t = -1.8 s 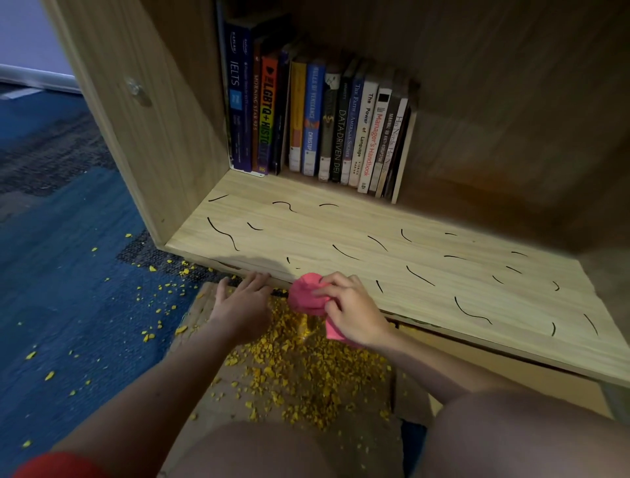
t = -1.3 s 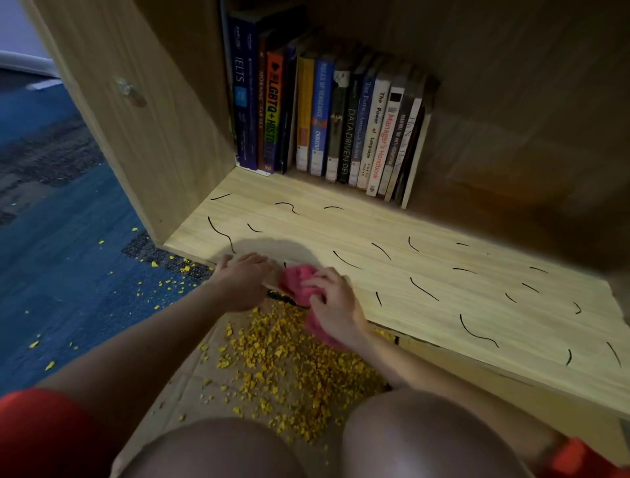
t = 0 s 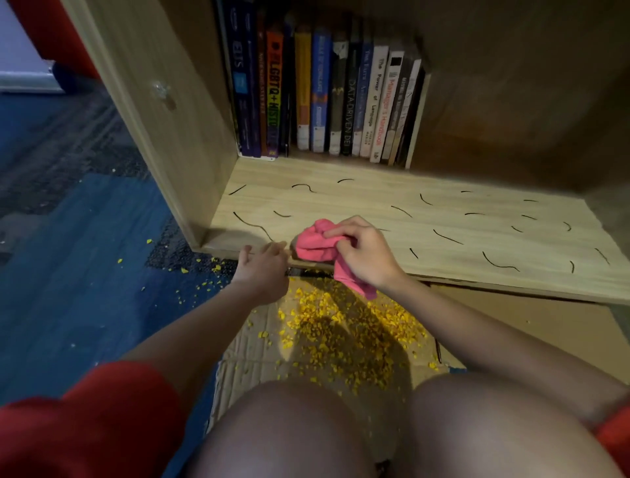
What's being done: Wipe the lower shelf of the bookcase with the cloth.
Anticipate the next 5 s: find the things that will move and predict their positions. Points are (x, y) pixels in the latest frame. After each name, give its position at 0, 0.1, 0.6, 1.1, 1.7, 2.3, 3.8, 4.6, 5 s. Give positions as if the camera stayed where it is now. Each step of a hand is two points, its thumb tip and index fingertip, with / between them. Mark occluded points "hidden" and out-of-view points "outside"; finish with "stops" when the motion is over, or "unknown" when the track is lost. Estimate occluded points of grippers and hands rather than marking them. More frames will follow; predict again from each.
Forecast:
pink cloth: (323, 246) (313, 239) (297, 292) (299, 272) (305, 259) (299, 247) (298, 252) (290, 256) (281, 252)
left hand: (283, 272)/(291, 244) (279, 270)/(284, 239) (257, 271)/(256, 239) (260, 273)/(261, 242) (252, 260)/(260, 235) (243, 239)/(231, 222) (256, 249)/(229, 220) (260, 252)/(235, 228) (256, 252)/(236, 227)
right hand: (342, 239)/(324, 235) (328, 232)/(312, 229) (310, 280)/(296, 282) (318, 271)/(303, 269) (323, 258)/(306, 247) (305, 245)/(287, 233) (302, 253)/(281, 241) (296, 258)/(281, 235) (295, 270)/(272, 239)

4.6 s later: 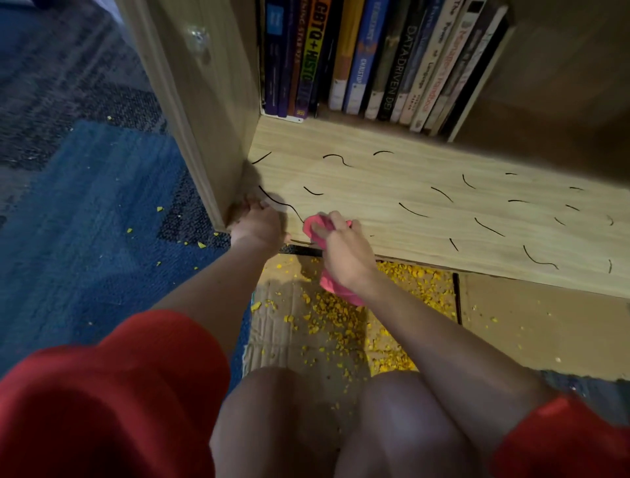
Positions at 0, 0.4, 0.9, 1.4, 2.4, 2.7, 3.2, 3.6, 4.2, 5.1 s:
pink cloth: (324, 242) (314, 237) (306, 229) (318, 216) (300, 214) (296, 218) (310, 226) (285, 200) (289, 206) (278, 194)
left hand: (289, 234)/(260, 204) (285, 234)/(261, 203) (289, 235)/(261, 207) (289, 232)/(262, 207) (288, 231)/(264, 205) (287, 232)/(266, 210) (264, 227)/(260, 215) (262, 227)/(255, 218) (267, 230)/(251, 216) (267, 230)/(251, 216)
right hand: (331, 246)/(313, 218) (328, 258)/(304, 222) (317, 241)/(297, 214) (332, 228)/(313, 205) (311, 219)/(291, 203) (300, 223)/(283, 203) (320, 233)/(302, 209) (287, 200)/(273, 192) (299, 205)/(279, 194) (284, 192)/(268, 184)

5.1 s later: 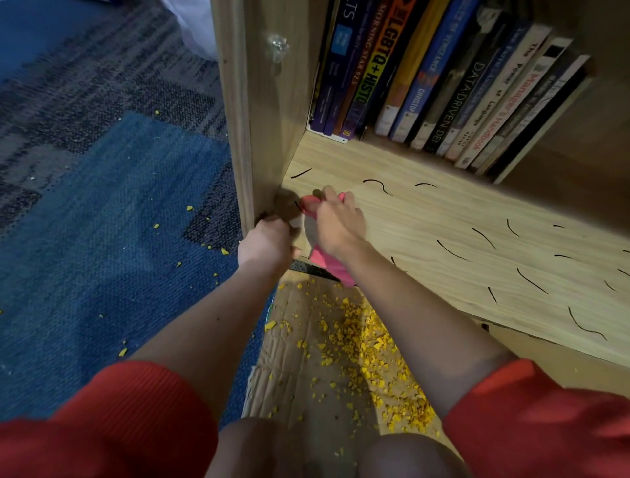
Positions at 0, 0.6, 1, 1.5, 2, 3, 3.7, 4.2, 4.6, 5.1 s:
pink cloth: (314, 213) (311, 210) (309, 219) (311, 217) (311, 209) (320, 242) (307, 252) (320, 282) (337, 273) (320, 259)
left hand: (296, 248)/(281, 231) (297, 247)/(284, 232) (295, 246)/(284, 230) (297, 247)/(287, 232) (296, 248)/(285, 230) (292, 246)/(283, 231) (252, 268)/(261, 234) (265, 275)/(274, 235) (276, 270)/(293, 232) (310, 256)/(310, 228)
right hand: (320, 212)/(304, 202) (315, 211)/(297, 198) (312, 217)/(295, 210) (318, 215)/(300, 207) (313, 208)/(295, 193) (333, 255)/(309, 222) (312, 247)/(298, 219) (325, 271)/(295, 259) (341, 267)/(323, 236) (333, 258)/(331, 229)

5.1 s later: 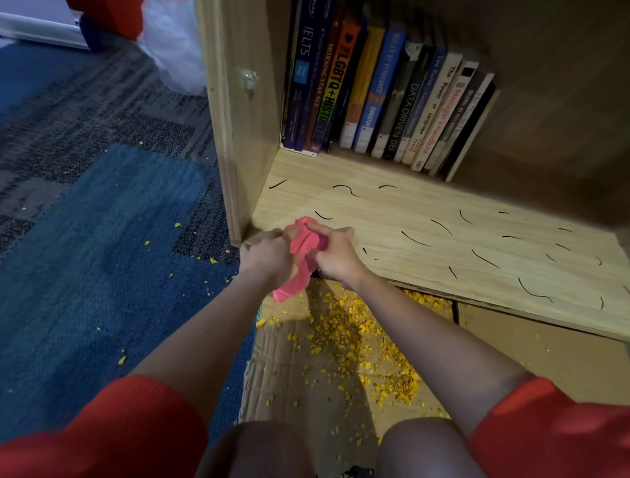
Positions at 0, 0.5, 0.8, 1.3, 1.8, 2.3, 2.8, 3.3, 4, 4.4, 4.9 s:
pink cloth: (301, 254) (311, 251) (306, 223) (297, 230) (282, 238) (278, 233) (281, 232) (279, 238) (287, 227) (279, 238) (265, 248)
left hand: (291, 251)/(290, 229) (311, 247)/(303, 223) (304, 222)/(310, 207) (314, 212)/(317, 199) (312, 216)/(323, 215) (312, 209)/(313, 203) (313, 211)/(325, 211) (319, 228)/(330, 222) (316, 202)/(329, 197) (301, 197)/(309, 192) (281, 216)/(288, 200)
right hand: (312, 252)/(308, 228) (333, 245)/(355, 214) (331, 247)/(356, 213) (313, 252)/(349, 232) (317, 251)/(357, 212) (318, 250)/(358, 210) (318, 250)/(357, 210) (317, 250)/(356, 210) (318, 248)/(357, 209) (320, 248)/(358, 208) (315, 223)/(325, 206)

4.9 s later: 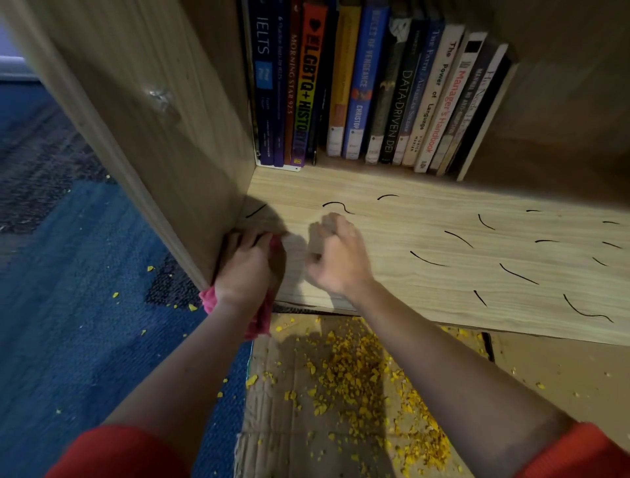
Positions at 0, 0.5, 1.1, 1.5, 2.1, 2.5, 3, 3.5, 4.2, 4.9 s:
pink cloth: (246, 292) (261, 281) (270, 284) (271, 272) (265, 284) (270, 265) (271, 264) (273, 261) (270, 263) (271, 283)
left hand: (262, 251)/(270, 229) (276, 228)/(273, 214) (259, 217)/(256, 206) (262, 211)/(259, 204) (260, 223)/(263, 206) (275, 219)/(280, 207) (275, 214)/(278, 208) (270, 208)/(274, 200) (267, 211)/(278, 201) (271, 237)/(276, 212)
right hand: (303, 256)/(315, 231) (289, 253)/(296, 224) (289, 250)/(296, 224) (290, 251)/(296, 224) (291, 246)/(297, 223) (290, 249)/(296, 221) (291, 248)/(296, 221) (291, 248)/(296, 221) (292, 247)/(296, 220) (333, 223)/(362, 196)

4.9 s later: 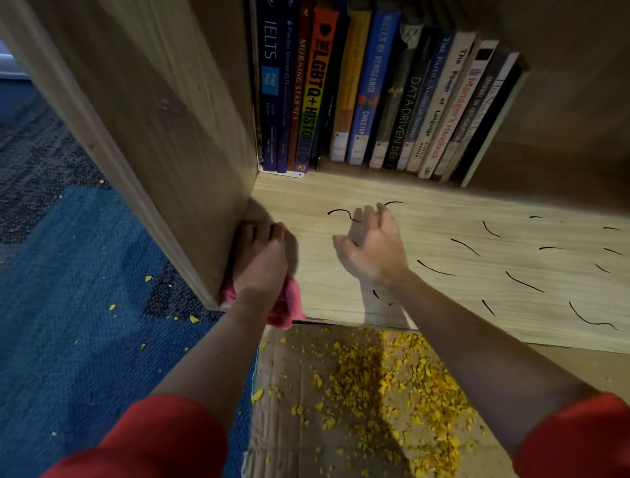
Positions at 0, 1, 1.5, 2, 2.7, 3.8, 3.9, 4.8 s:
pink cloth: (276, 294) (302, 261) (306, 260) (301, 258) (303, 242) (309, 238) (315, 234) (318, 239)
left hand: (276, 246)/(281, 220) (308, 220)/(330, 208) (312, 215)/(329, 196) (312, 217)/(334, 210) (312, 200)/(329, 196) (322, 204)/(332, 193) (335, 205)/(352, 195) (329, 225)/(368, 218)
right hand: (340, 232)/(368, 204) (336, 253)/(375, 208) (340, 261)/(374, 212) stops

